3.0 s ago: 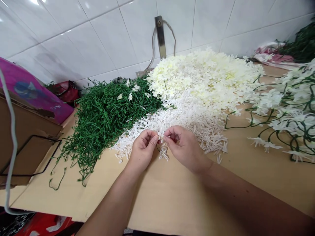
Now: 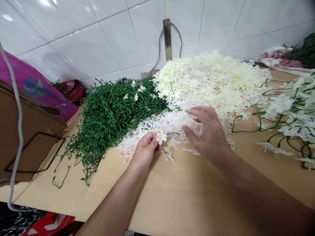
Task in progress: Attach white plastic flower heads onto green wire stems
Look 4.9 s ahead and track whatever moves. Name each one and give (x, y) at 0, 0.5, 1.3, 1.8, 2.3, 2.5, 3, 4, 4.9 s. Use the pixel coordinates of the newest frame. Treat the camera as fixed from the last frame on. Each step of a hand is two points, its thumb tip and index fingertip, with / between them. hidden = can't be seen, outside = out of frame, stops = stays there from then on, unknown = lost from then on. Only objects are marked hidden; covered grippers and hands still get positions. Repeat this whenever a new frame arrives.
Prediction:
green wire stem with a white flower: (165, 151) (165, 151) (165, 151) (165, 151) (166, 143) (162, 144) (139, 136) (158, 154) (158, 154)
white plastic flower head: (161, 136) (166, 142) (167, 144) (187, 124) (184, 132) (175, 139) (168, 144) (176, 133) (174, 135)
left hand: (163, 135)/(159, 142) (170, 138)/(165, 146) (170, 138)/(165, 148) (169, 135)/(171, 133) (163, 126)/(166, 126) (161, 127)/(163, 119) (154, 118)/(152, 121) (174, 133)/(170, 137) (175, 132)/(169, 137)
right hand: (184, 128)/(183, 118) (168, 145)/(170, 144) (167, 148)/(168, 144) (180, 129)/(186, 129) (180, 131)/(185, 131) (172, 138)/(178, 138) (166, 145)/(171, 145) (175, 132)/(180, 134) (172, 135)/(179, 135)

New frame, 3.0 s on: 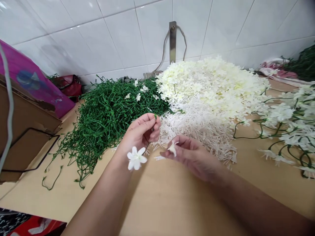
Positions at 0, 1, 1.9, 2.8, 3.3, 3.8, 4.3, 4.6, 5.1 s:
green wire stem with a white flower: (145, 139) (161, 156) (160, 156) (159, 157) (160, 158) (160, 158) (162, 159) (170, 156) (177, 158)
white plastic flower head: (173, 147) (180, 136) (177, 138) (176, 144) (175, 142) (178, 137) stops
left hand: (160, 120)/(157, 123) (178, 136)/(173, 141) (179, 136)/(172, 140) (177, 139)/(171, 142) (176, 141)/(171, 143) (181, 134)/(173, 144) (179, 134)/(173, 145) (181, 137)/(172, 146) (183, 137)/(173, 146)
right hand: (172, 149)/(176, 148) (180, 135)/(184, 137) (176, 138)/(182, 139) (174, 143)/(181, 144) (173, 143)/(180, 144) (178, 137)/(182, 137) (178, 138)/(183, 138) (177, 141)/(183, 140) (175, 142)/(184, 140)

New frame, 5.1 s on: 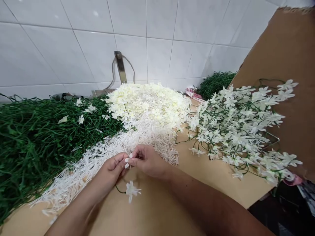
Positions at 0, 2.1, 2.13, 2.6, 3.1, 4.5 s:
left hand: (131, 157)/(124, 169) (116, 154)/(120, 165) (114, 153)/(120, 163) (84, 149)/(113, 162) (93, 145)/(116, 155) (90, 146)/(102, 142)
right hand: (123, 166)/(133, 159) (187, 148)/(184, 139) (187, 148)/(184, 139) (23, 227)/(56, 234) (47, 172)/(63, 180) (105, 129)/(116, 133)

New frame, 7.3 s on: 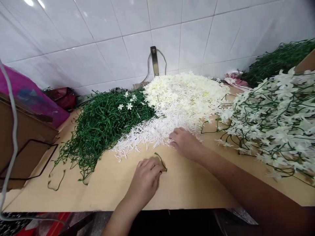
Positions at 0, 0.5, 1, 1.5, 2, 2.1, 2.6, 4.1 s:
small white plastic flower pin: hidden (158, 138) (180, 123) (207, 109) (207, 111) (203, 112) (189, 117) (179, 128)
white plastic flower petal piece: hidden hidden hidden hidden hidden (182, 99) (182, 112) (174, 129)
left hand: (158, 172)/(165, 173) (150, 164)/(155, 162) (156, 151)/(159, 148) (172, 105)/(171, 103) (184, 102)/(183, 103) (182, 99)/(181, 101) (178, 113)/(179, 112) (173, 131)/(170, 133)
right hand: (171, 142)/(170, 141) (159, 139)/(159, 143) (179, 124)/(179, 126) (207, 108)/(210, 112) (206, 109)/(209, 113) (203, 110)/(206, 114) (191, 116)/(193, 118) (182, 125)/(188, 127)

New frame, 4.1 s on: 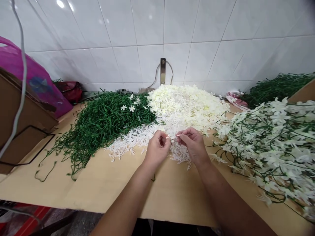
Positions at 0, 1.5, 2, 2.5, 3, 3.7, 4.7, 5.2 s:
small white plastic flower pin: (176, 136) (168, 141) stops
white plastic flower petal piece: (171, 136) (167, 143) stops
left hand: (170, 139)/(167, 140) (166, 142)/(167, 141) stops
right hand: (179, 134)/(184, 137) (166, 143)/(169, 145) (166, 142)/(169, 144) (166, 142)/(169, 144) stops

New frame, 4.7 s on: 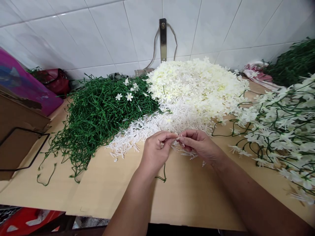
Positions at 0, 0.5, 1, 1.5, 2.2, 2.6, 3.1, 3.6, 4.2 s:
white plastic flower petal piece: (177, 140) (177, 139) (177, 139) (176, 140) (177, 139) (177, 139) (177, 138) (174, 140) (170, 140)
white plastic flower petal piece: hidden hidden hidden hidden hidden hidden hidden (168, 136) (130, 124)
left hand: (174, 139)/(180, 139) (174, 139)/(178, 138) (175, 139)/(178, 137) (175, 139)/(177, 136) (174, 139)/(180, 139) (175, 139)/(179, 139) (180, 141)/(179, 137) (163, 132)/(163, 133) (171, 140)/(167, 144)

